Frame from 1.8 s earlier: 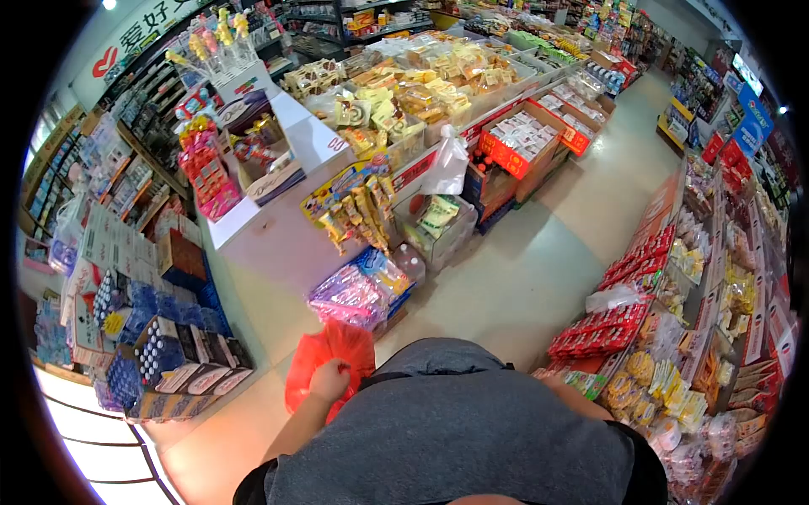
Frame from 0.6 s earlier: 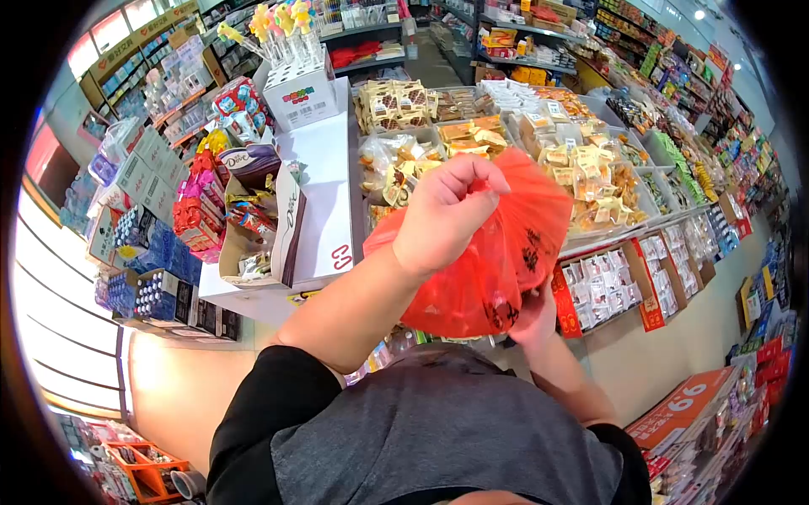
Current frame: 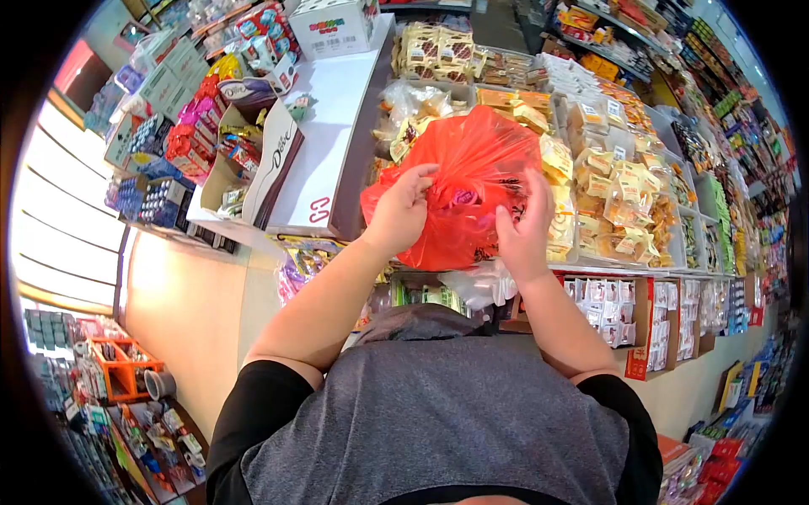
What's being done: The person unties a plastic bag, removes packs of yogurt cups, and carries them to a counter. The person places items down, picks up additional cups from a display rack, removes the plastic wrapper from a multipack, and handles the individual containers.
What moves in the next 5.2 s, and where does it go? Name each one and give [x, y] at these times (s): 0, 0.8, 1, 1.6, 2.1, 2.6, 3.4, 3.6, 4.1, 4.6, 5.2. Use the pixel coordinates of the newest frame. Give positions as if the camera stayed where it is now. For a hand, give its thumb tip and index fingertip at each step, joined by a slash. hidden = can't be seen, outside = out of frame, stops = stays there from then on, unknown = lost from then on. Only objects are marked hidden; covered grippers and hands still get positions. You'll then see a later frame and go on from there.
red plastic bag: [458, 187] [452, 187] [454, 191] [450, 200] [448, 201] [466, 204] [448, 211] [440, 224] [441, 218] [422, 226] [432, 212]
left hand: [420, 204]/[434, 174] [449, 215]/[443, 204] [446, 215]/[456, 202] [445, 236]/[443, 213] [452, 243]/[453, 216] [434, 235]/[438, 224] [409, 264]/[400, 256] [359, 287]/[359, 278] [394, 330]/[409, 313] [388, 317]/[375, 298] [412, 297]/[396, 274]
right hand: [503, 207]/[522, 174] [467, 209]/[465, 187] [466, 213]/[464, 173] [466, 237]/[462, 237] [444, 230]/[453, 233] [460, 229]/[456, 229] [435, 229]/[426, 213] [524, 151]/[514, 136] [432, 275]/[432, 266] [432, 203]/[443, 180] [462, 165]/[462, 142]

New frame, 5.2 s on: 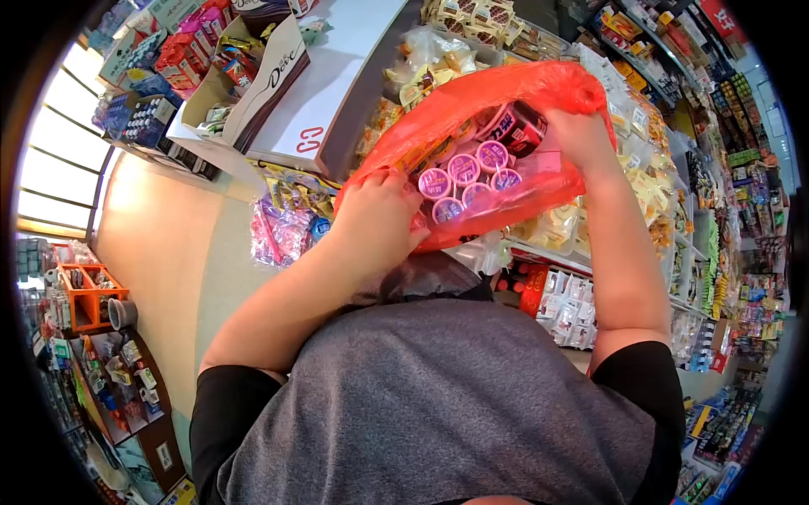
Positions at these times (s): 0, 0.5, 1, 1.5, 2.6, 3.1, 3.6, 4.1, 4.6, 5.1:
six-pack of red-lidded cups: [406, 197] [406, 197] [406, 197] [392, 194] [425, 166] [364, 187] [302, 234] [246, 278] [242, 358] [189, 387]
six-pack of purple-lidded cups: [469, 182] [469, 182] [458, 188] [448, 186] [575, 138] [661, 145] [339, 321] [313, 318] [298, 341] [235, 387]
left hand: [423, 235]/[412, 203] [449, 265]/[435, 256] [409, 244]/[404, 190] [387, 197]/[360, 199] [350, 206]/[383, 139] [295, 250]/[330, 174] [309, 296]/[328, 227] [269, 346]/[271, 287] [297, 402]/[274, 346] [223, 434]/[220, 363]
right hand: [527, 114]/[532, 94] [537, 205]/[536, 145] [480, 221]/[448, 165] [461, 182]/[460, 156] [593, 176]/[600, 110] [698, 207]/[676, 120] [413, 302]/[312, 253] [445, 154]/[435, 130] [431, 110]/[429, 87] [574, 182]/[583, 112]

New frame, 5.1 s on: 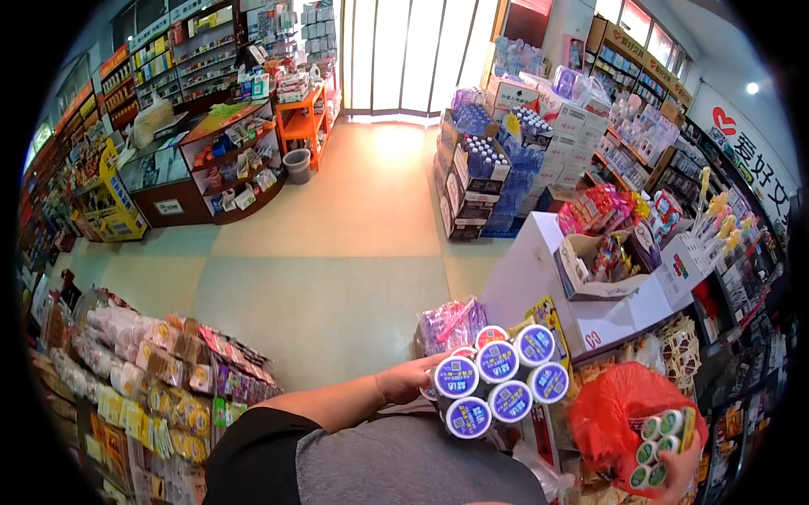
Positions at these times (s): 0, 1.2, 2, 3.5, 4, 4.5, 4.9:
six-pack of red-lidded cups: [485, 343] hidden hidden [345, 51] [330, 51] [322, 51] [322, 52]
six-pack of purple-lidded cups: [502, 381] [315, 149] [332, 89] [335, 49] [320, 49] stops
six-pack of green-lidded cups: [661, 448] [409, 110] [379, 94] [374, 50] [341, 39] [316, 42] [303, 46]
left hand: [444, 382]/[473, 354] [309, 147]/[319, 153] [316, 89]/[323, 94] [336, 50]/[336, 52] [322, 48]/[321, 51] [320, 47]/[316, 51] unknown
right hand: [664, 456]/[691, 430] [432, 107]/[417, 110] [391, 87]/[382, 92] [382, 48]/[377, 51] [348, 40]/[342, 43] [317, 45]/[314, 47] [302, 48]/[301, 49]

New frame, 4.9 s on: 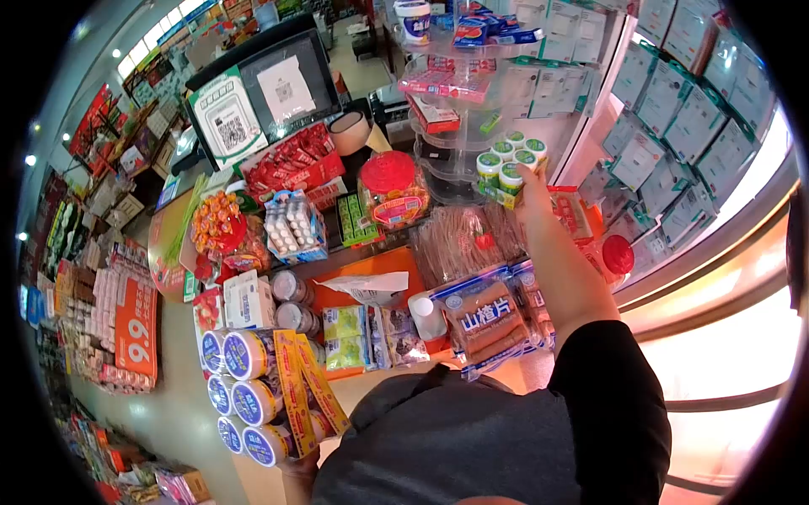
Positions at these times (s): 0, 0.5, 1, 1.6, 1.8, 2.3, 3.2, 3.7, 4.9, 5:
six-pack of red-lidded cups: [322, 400] [330, 396] [337, 393] [334, 394] [334, 398] [342, 398] [339, 408] hidden hidden hidden
six-pack of purple-lidded cups: [257, 381] [260, 388] [264, 394] [261, 400] [261, 405] [267, 401] [270, 414] hidden hidden hidden
six-pack of green-lidded cups: [509, 167] [506, 155] [479, 167] [489, 154] [497, 153] [505, 153] stops
small black box: [435, 150] [435, 150] [435, 150] [435, 150] [435, 150] [435, 150] [430, 150] [419, 141] [397, 155] [393, 158]
flat red box: [432, 111] [432, 111] [432, 111] [432, 111] [432, 111] [432, 111] [432, 111] [432, 111] [373, 164] [370, 167]
right hand: [516, 165]/[528, 156] [514, 152]/[513, 146] [489, 161]/[491, 152] [505, 148]/[501, 149] [512, 142]/[507, 145] [530, 140]/[537, 141] [429, 167]/[455, 151] [430, 173]/[445, 139] [404, 180]/[417, 141] [396, 181]/[414, 143]

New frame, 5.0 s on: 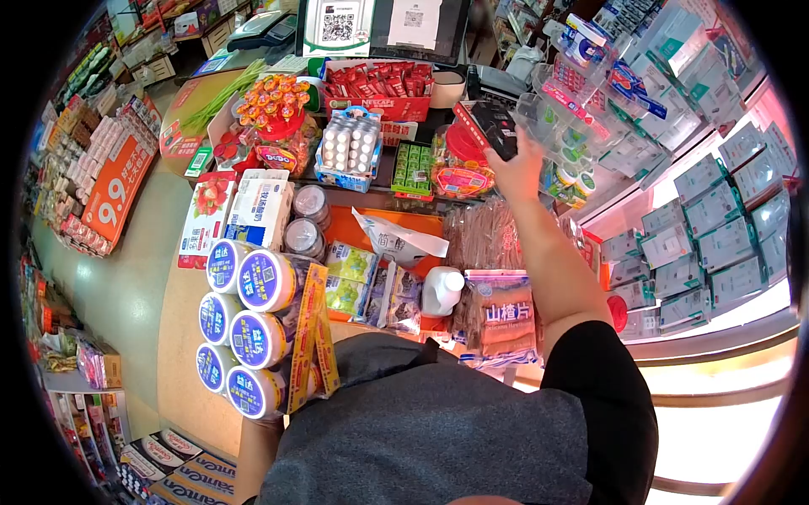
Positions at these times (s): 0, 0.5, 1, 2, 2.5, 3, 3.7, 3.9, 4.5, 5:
six-pack of red-lidded cups: hidden hidden hidden [301, 333] [329, 254] [322, 271] [315, 294] [314, 297] [309, 308] [314, 313]
six-pack of purple-lidded cups: hidden hidden hidden [294, 256] [393, 247] [515, 162] [523, 130] [529, 134] [547, 152] [535, 131]
small black box: [497, 129] [441, 145] [399, 149] [412, 164] stops
flat red box: [470, 125] [411, 136] [384, 154] [385, 162] stops
right hand: [488, 151]/[521, 127] [431, 154]/[441, 144] [382, 154]/[383, 161] [366, 225]/[367, 218] [397, 289]/[383, 267] [534, 182]/[521, 176] [549, 142]/[540, 141] [559, 144]/[547, 144] [583, 163]/[568, 163] [565, 136]/[555, 138]

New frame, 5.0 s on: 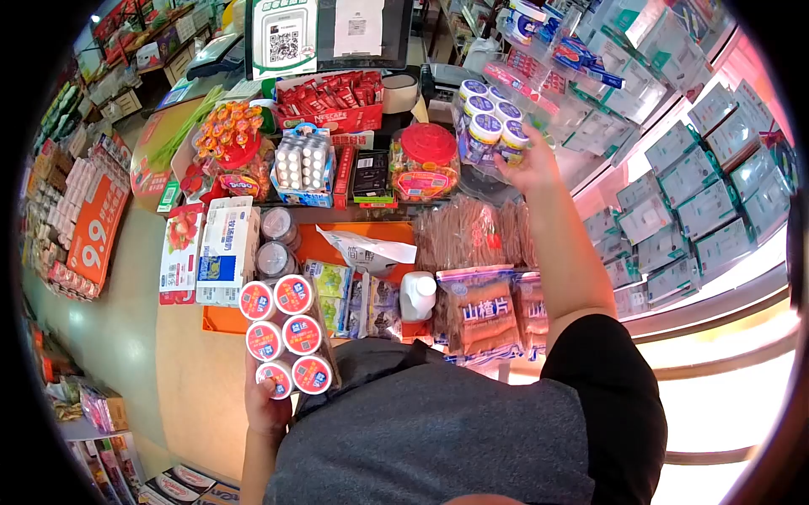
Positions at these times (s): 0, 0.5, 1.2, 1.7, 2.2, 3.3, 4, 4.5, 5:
six-pack of red-lidded cups: [286, 337] [282, 341] [291, 335] [297, 331] [298, 325] [306, 311] [313, 305] [303, 311] [312, 311]
six-pack of purple-lidded cups: [490, 122] [503, 134] [523, 154] [523, 138] [521, 132] [509, 115] [515, 123] [518, 126] [526, 132]
right hand: [523, 123]/[513, 127] [542, 137]/[530, 140] [557, 164]/[537, 163] [555, 141]/[537, 142] [565, 131]/[553, 134] [501, 132]/[555, 124] [510, 143]/[552, 134] [505, 144]/[560, 141] [511, 145]/[563, 143]

